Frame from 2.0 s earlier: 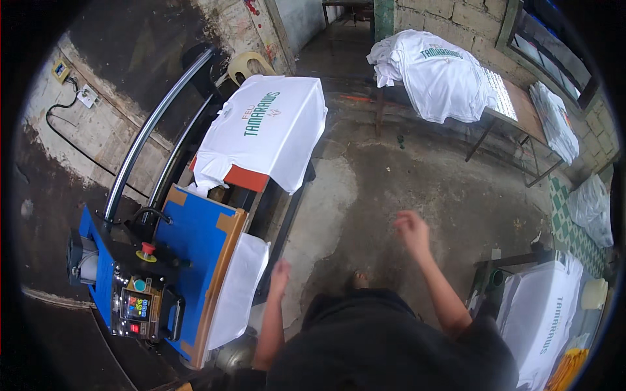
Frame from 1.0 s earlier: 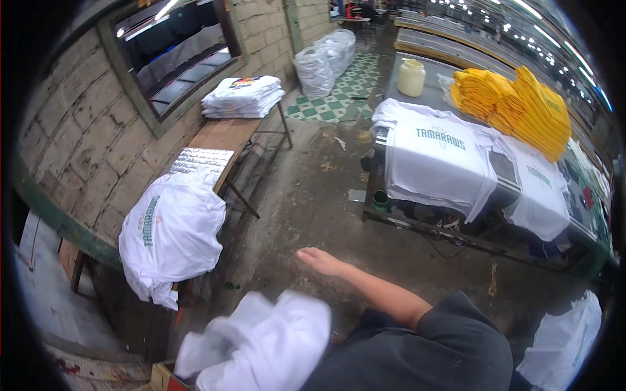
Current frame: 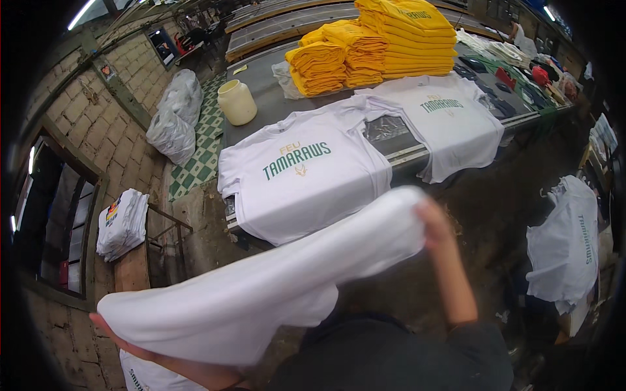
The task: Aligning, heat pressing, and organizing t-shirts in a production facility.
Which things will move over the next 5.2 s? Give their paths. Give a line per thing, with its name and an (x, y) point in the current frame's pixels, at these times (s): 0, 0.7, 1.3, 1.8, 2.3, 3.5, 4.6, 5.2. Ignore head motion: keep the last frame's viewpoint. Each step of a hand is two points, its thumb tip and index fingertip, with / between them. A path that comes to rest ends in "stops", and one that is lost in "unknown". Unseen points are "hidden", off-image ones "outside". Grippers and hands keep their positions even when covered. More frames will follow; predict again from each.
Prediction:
white FEU Tamaraws t-shirt: (259, 288) (261, 57) (306, 174) (300, 155) (301, 162) (359, 182) stops
left hand: (102, 319)/(115, 290) (165, 102)/(176, 100) (256, 229)/(259, 234) (257, 168)/(247, 157) (209, 184)/(199, 190) (239, 280)/(225, 282) outside outside
right hand: (412, 207)/(392, 197) (390, 3)/(376, 2) (397, 186)/(394, 192) (382, 123)/(382, 130) (378, 118)/(385, 112) (217, 223)/(207, 221) (139, 356)/(139, 359) (142, 374)/(136, 374)

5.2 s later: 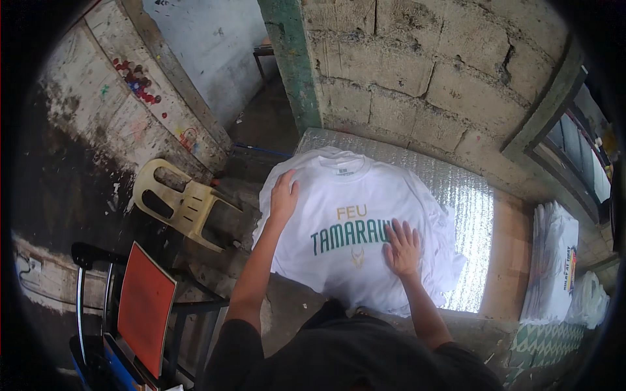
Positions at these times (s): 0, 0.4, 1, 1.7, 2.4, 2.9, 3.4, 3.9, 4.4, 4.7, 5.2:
white FEU Tamaraws t-shirt: (354, 237) (357, 239) (345, 243) (302, 354) (166, 384) (150, 368) (127, 309) (155, 303) (152, 309) stops
left hand: (295, 183)/(292, 171) (307, 165)/(307, 162) (368, 326)/(372, 315) outside outside outside (97, 326)/(94, 324) (156, 360)/(155, 362) (151, 364)/(151, 366) (159, 369)/(158, 370) (159, 360)/(152, 357)
right hand: (387, 246)/(390, 226) (388, 247)/(390, 227) (399, 264)/(383, 255) (322, 325)/(315, 314) (158, 292)/(151, 290) (131, 256)/(133, 246) (112, 229)/(112, 223) (171, 274)/(172, 271) (179, 274)/(180, 272) (184, 279)/(185, 276) (170, 276)/(168, 273)

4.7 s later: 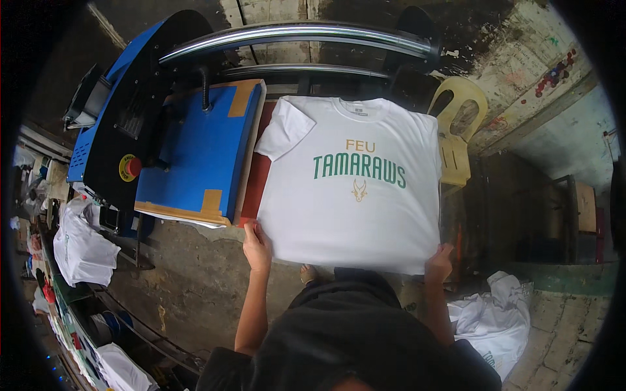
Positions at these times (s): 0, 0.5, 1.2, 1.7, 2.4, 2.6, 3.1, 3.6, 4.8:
blue and black heat press head: (164, 132) (164, 132) (164, 132) (164, 132) (164, 132) (164, 132) (164, 132) (149, 131) (189, 125)
left hand: (258, 226)/(255, 224) (281, 226)/(279, 213) (277, 126)/(263, 117) (321, 145)/(311, 129) (392, 221)/(395, 204) (316, 209)/(308, 189) (251, 283)/(239, 271) (259, 352)/(261, 353) (266, 342)/(267, 339)
right hand: (440, 247)/(443, 247) (440, 227)/(443, 224) (401, 150)/(400, 135) unknown

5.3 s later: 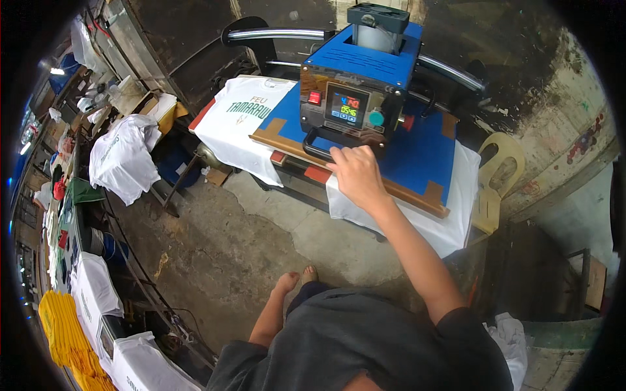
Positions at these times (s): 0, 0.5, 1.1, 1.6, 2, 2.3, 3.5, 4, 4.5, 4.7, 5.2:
blue and black heat press head: (362, 108) (415, 124) (418, 133) stops
white FEU Tamaraws t-shirt: (240, 122) (240, 122) (240, 122) (240, 122) (240, 122) (240, 122) (113, 223) (85, 259) (60, 254) (49, 260) (59, 284)
left hand: (298, 278)/(297, 276) (303, 298)/(302, 299) (295, 333)/(294, 330) (277, 320)/(276, 319) (211, 296)/(212, 294) (212, 266)/(214, 262) (107, 295)/(107, 290) (78, 319)/(81, 321) (68, 305)/(68, 312) (59, 314)/(58, 322) (77, 317)/(77, 326)
right hand: (331, 166)/(336, 156) (400, 193)/(405, 181) (430, 178)/(473, 163) (446, 166)/(474, 156) (316, 172)/(316, 166) (270, 187)/(282, 178) (106, 174)/(108, 179) (79, 193)/(81, 195) (53, 219)/(54, 223) (42, 244)/(45, 248) (58, 264)/(62, 266)

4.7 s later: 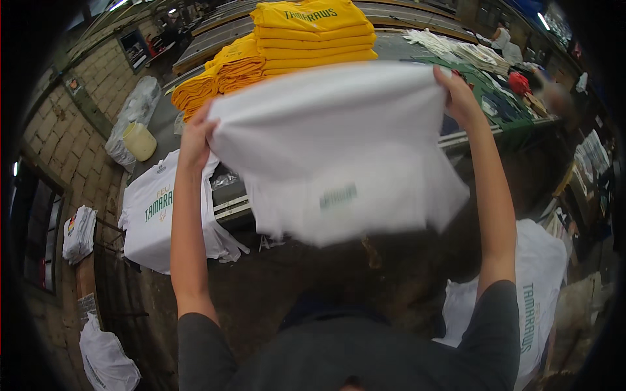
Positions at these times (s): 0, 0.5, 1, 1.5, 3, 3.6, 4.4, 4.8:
white FEU Tamaraws t-shirt: (333, 147) (329, 106) (326, 147) (323, 140) (322, 136) (325, 147) (309, 140) (309, 140)
left hand: (218, 119)/(214, 100) (260, 140)/(251, 126) (280, 202)/(274, 186) (322, 151)/(316, 137) (224, 147)/(219, 143) (266, 118)/(264, 115) (281, 188)/(268, 180) (288, 284)/(277, 283)
right hand: (437, 65)/(427, 72) (403, 89)/(402, 95) (403, 169)/(403, 174) (387, 144)/(388, 139) (390, 98)/(393, 97) (359, 94)/(359, 91) (304, 138)/(298, 126) (255, 236)/(243, 228)

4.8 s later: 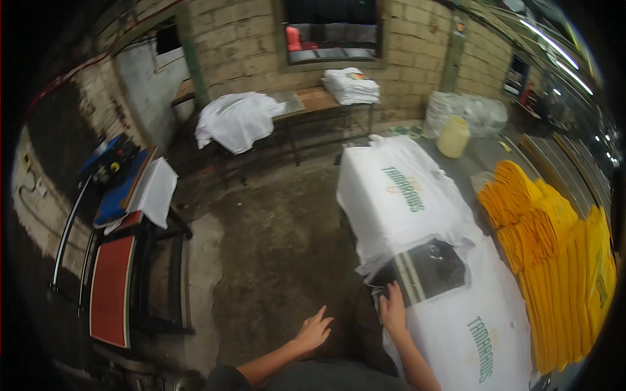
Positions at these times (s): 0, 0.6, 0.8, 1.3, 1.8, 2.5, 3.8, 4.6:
white FEU Tamaraws t-shirt: hidden hidden hidden hidden outside outside (169, 323) (129, 303)
left hand: (330, 329)/(332, 318) (248, 339)/(248, 332) (243, 339)/(242, 334) (213, 308)/(211, 302) outside outside outside (91, 375)/(90, 377)
right hand: (380, 299)/(388, 286) (293, 329)/(289, 323) (294, 317)/(296, 315) (280, 273)/(285, 270) (228, 308)/(230, 306) outside (131, 217)/(125, 221) (114, 190)/(114, 188)

